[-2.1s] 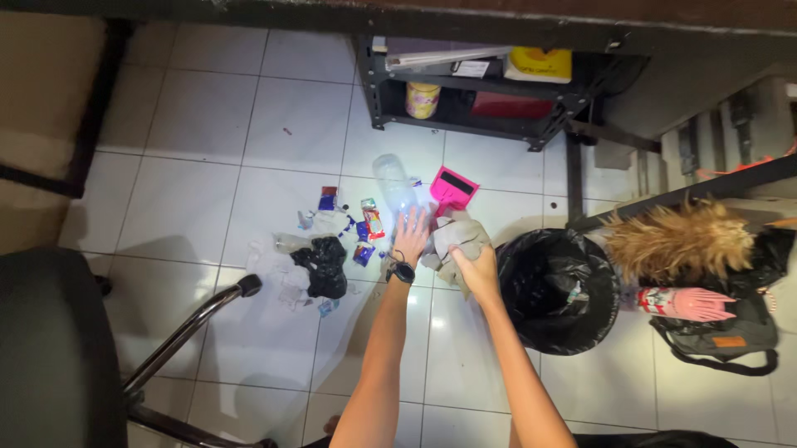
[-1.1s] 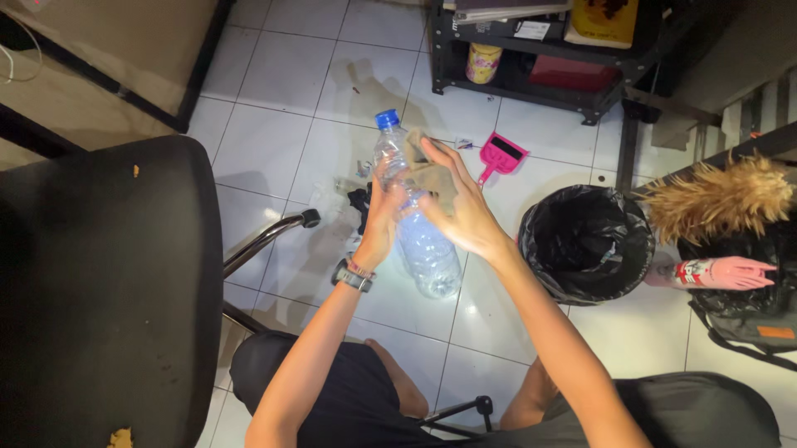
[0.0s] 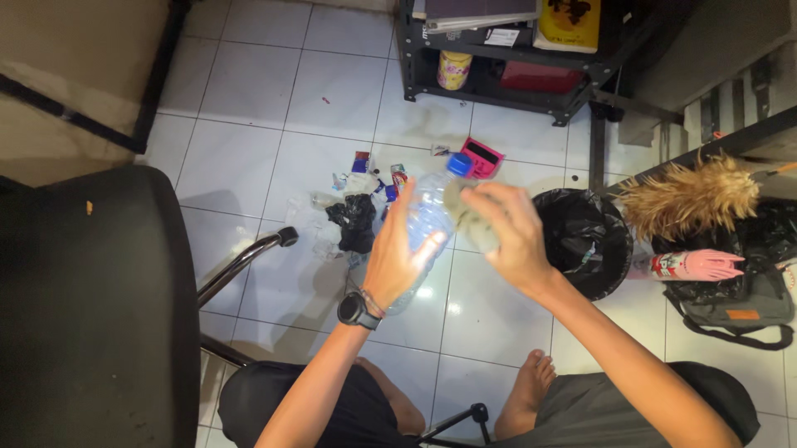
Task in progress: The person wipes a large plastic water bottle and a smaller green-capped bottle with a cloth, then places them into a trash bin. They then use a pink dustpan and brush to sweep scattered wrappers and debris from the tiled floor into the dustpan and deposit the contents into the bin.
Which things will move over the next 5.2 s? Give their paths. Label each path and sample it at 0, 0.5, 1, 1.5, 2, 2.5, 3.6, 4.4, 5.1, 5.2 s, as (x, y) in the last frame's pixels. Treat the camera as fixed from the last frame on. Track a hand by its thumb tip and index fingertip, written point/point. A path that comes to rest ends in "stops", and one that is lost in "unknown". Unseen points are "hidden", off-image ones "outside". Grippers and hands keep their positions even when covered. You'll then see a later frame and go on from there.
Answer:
large clear plastic bottle with blue cap: (421, 227) (403, 230) (399, 229) (400, 224) (401, 214) (388, 205) (385, 204) (417, 214) (417, 212) (404, 209)
beige cloth: (473, 214) (477, 223) (455, 245) (446, 282) (444, 272) (476, 258) (444, 231) (459, 230) (457, 220) (445, 243)
left hand: (438, 238)/(407, 184) (441, 242)/(399, 187) (428, 245)/(400, 186) (386, 200)/(383, 178) (398, 205)/(378, 176) (405, 201)/(351, 181) (368, 197)/(359, 170) (407, 218)/(398, 183) (413, 220)/(410, 188) (393, 210)/(398, 182)
right hand: (473, 224)/(465, 193) (475, 232)/(469, 205) (464, 250)/(441, 223) (452, 294)/(426, 274) (448, 283)/(432, 256) (440, 281)/(412, 265) (450, 252)/(429, 222) (446, 244)/(439, 208) (448, 237)/(450, 195) (442, 257)/(442, 217)

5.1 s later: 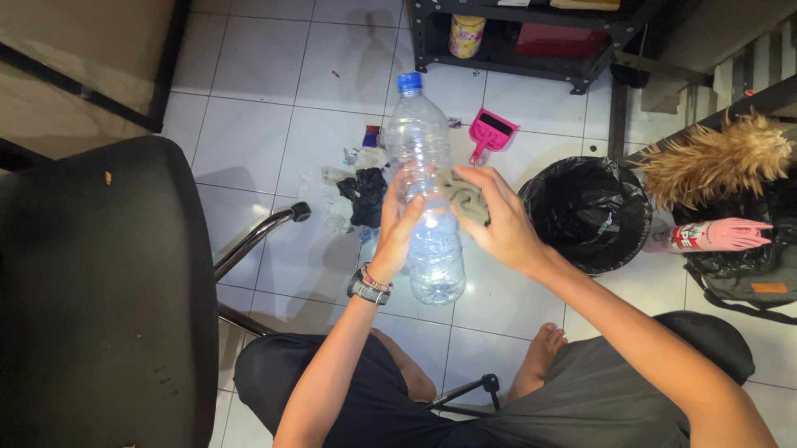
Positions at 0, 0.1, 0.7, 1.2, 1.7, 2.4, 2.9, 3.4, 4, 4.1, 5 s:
large clear plastic bottle with blue cap: (425, 190) (412, 187) (401, 182) (422, 190) (424, 198) (439, 205) (439, 195) (424, 188) (417, 173) (408, 171) (418, 174)
beige cloth: (464, 198) (452, 222) (456, 236) (450, 202) (461, 228) (497, 186) (475, 195) (475, 199) (463, 187) (456, 207) (448, 235)
left hand: (420, 198)/(418, 166) (400, 188)/(406, 160) (395, 178)/(391, 154) (423, 191)/(407, 164) (417, 192)/(415, 168) (450, 223)/(427, 172) (434, 207)/(414, 165) (405, 185)/(412, 156) (413, 195)/(391, 150) (416, 194)/(385, 151) (384, 187)/(396, 150)
right hand: (455, 215)/(458, 173) (448, 236)/(449, 195) (447, 252)/(426, 226) (444, 220)/(447, 188) (447, 230)/(447, 203) (482, 182)/(484, 161) (459, 202)/(462, 173) (461, 202)/(466, 175) (455, 206)/(455, 166) (451, 223)/(442, 187) (445, 248)/(429, 223)

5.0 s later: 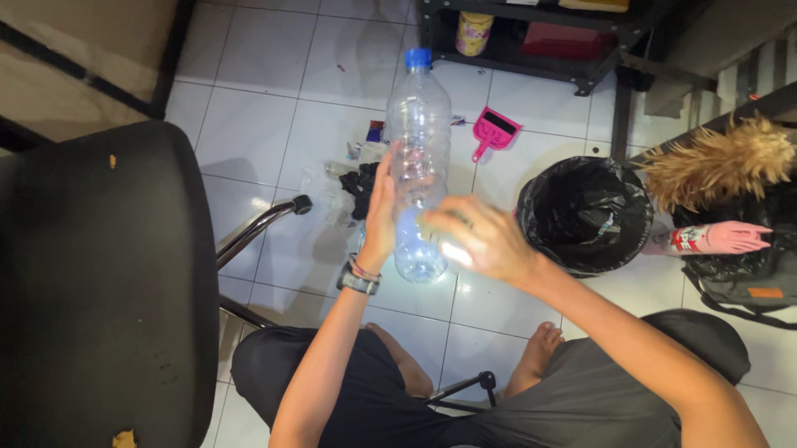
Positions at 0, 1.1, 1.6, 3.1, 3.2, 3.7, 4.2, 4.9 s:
large clear plastic bottle with blue cap: (420, 168) (432, 154) (396, 148) (451, 196) (450, 195) (453, 193) (434, 178) (375, 159)
beige cloth: (448, 230) (464, 174) (426, 241) (500, 141) (518, 140) (509, 155) (493, 166) (440, 228)
left hand: (385, 180)/(397, 143) (430, 198)/(405, 148) (376, 171)/(377, 145) (423, 199)/(451, 186) (418, 194)/(449, 184) (440, 209)/(437, 175) (409, 189)/(424, 167) (348, 167)/(383, 154)
right hand: (445, 243)/(430, 217) (457, 205)/(466, 161) (437, 263)/(421, 225) (504, 160)/(505, 120) (512, 159)/(516, 117) (512, 161)/(512, 120) (489, 175)/(488, 135) (450, 244)/(424, 210)

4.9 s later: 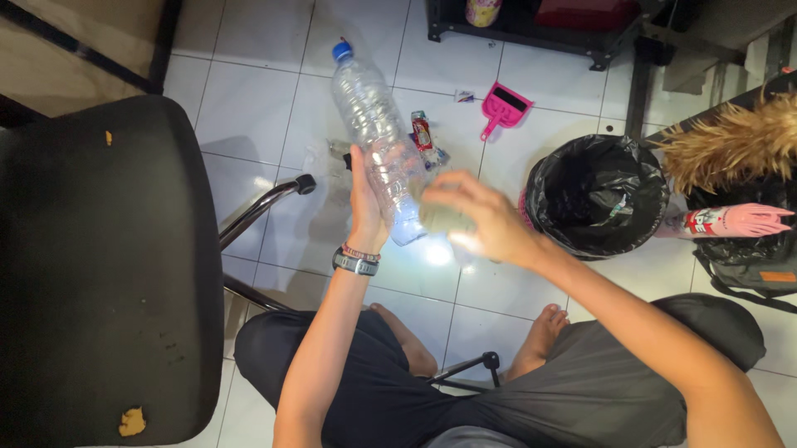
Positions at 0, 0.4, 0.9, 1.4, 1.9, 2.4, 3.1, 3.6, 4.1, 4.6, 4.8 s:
large clear plastic bottle with blue cap: (379, 143) (400, 134) (412, 111) (374, 119) (363, 121) (404, 124) (452, 157) (411, 142) (471, 114) (416, 190) (414, 180)
beige cloth: (446, 214) (475, 225) (480, 161) (432, 227) (441, 217) (485, 222) (498, 166) (467, 179) (426, 182) (335, 133) (352, 137)
left hand: (350, 152)/(386, 138) (388, 155)/(387, 140) (389, 149)/(399, 120) (354, 152)/(382, 131) (341, 148)/(384, 127) (382, 156)/(401, 133) (422, 177)/(445, 167) (379, 160)/(428, 146) (437, 194)/(426, 147) (344, 139)/(323, 122) (359, 156)/(341, 127)
right hand: (456, 231)/(429, 195) (454, 193)/(458, 166) (473, 184)/(477, 126) (450, 238)/(415, 215) (451, 243)/(429, 204) (464, 199)/(466, 169) (505, 156)/(503, 174) (464, 169)/(471, 136) (501, 184)/(464, 132) (446, 242)/(436, 192) (439, 238)/(437, 185)

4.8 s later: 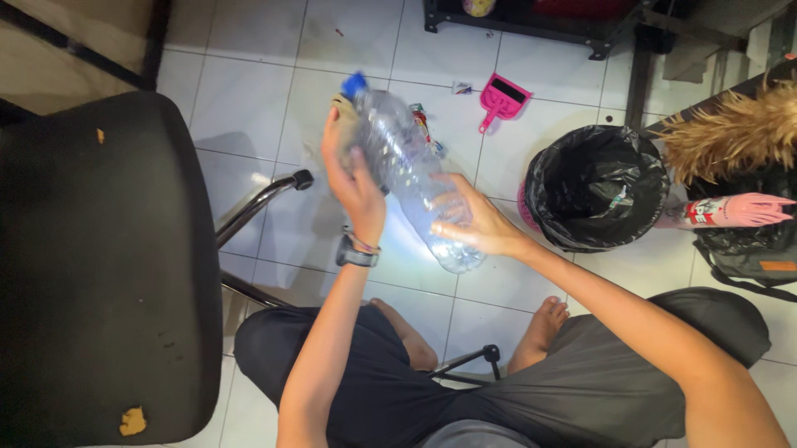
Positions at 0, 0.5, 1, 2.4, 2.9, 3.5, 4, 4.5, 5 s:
large clear plastic bottle with blue cap: (411, 174) (433, 161) (486, 103) (459, 105) (520, 90) (558, 163) (568, 163) (579, 160) (579, 160)
beige cloth: (349, 131) (395, 119) (465, 178) (422, 180) (410, 215) (467, 193) (450, 183) (458, 164) (439, 195)
left hand: (355, 150)/(337, 120) (402, 152)/(400, 109) (464, 208)/(467, 165) (458, 191)/(421, 133) (447, 182)/(436, 166) (457, 153)/(465, 153) (442, 145)/(450, 150) (463, 156)/(451, 133) (361, 180)/(365, 178)
right hand: (437, 233)/(435, 179) (463, 190)/(439, 178) (506, 149)/(476, 132) (458, 173)/(468, 119) (499, 145)/(528, 86) (547, 184)/(584, 145) (569, 169)/(616, 147) (470, 154)/(463, 149) (438, 183)/(441, 176)

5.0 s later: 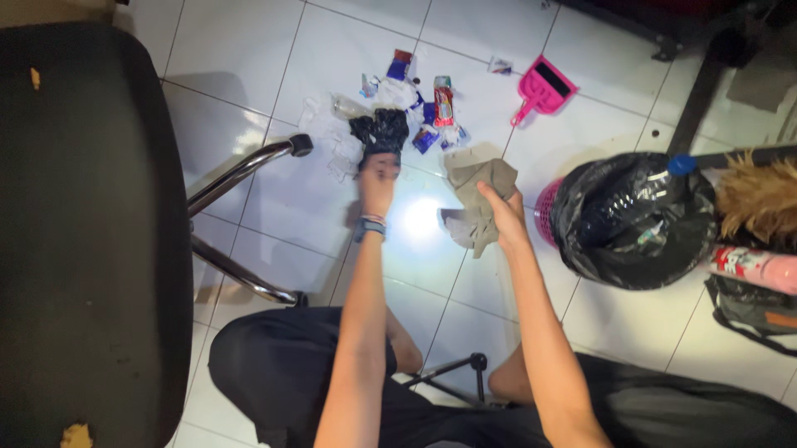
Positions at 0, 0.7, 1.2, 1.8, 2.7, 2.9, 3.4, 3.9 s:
beige cloth: (478, 197) (412, 177) (422, 172) (530, 143) (636, 140) (603, 133) (535, 163) (631, 157)
small bottle with green cap and label: (354, 111) (357, 104) (366, 69) (440, 65) (560, 136) (557, 119) (547, 113) (577, 142)
left hand: (389, 160)/(392, 158) (364, 112)/(365, 97) (352, 93)/(343, 72) (458, 110)/(430, 63) (523, 178)/(527, 107) (523, 171)/(528, 88) (519, 164)/(507, 91) (538, 188)/(530, 115)
right hand: (481, 185)/(483, 174) (406, 188)/(416, 161) (403, 181)/(422, 137) (550, 127)/(550, 119) (612, 146)/(631, 117) (586, 146)/(591, 111) (514, 186)/(511, 163) (627, 177)/(669, 109)

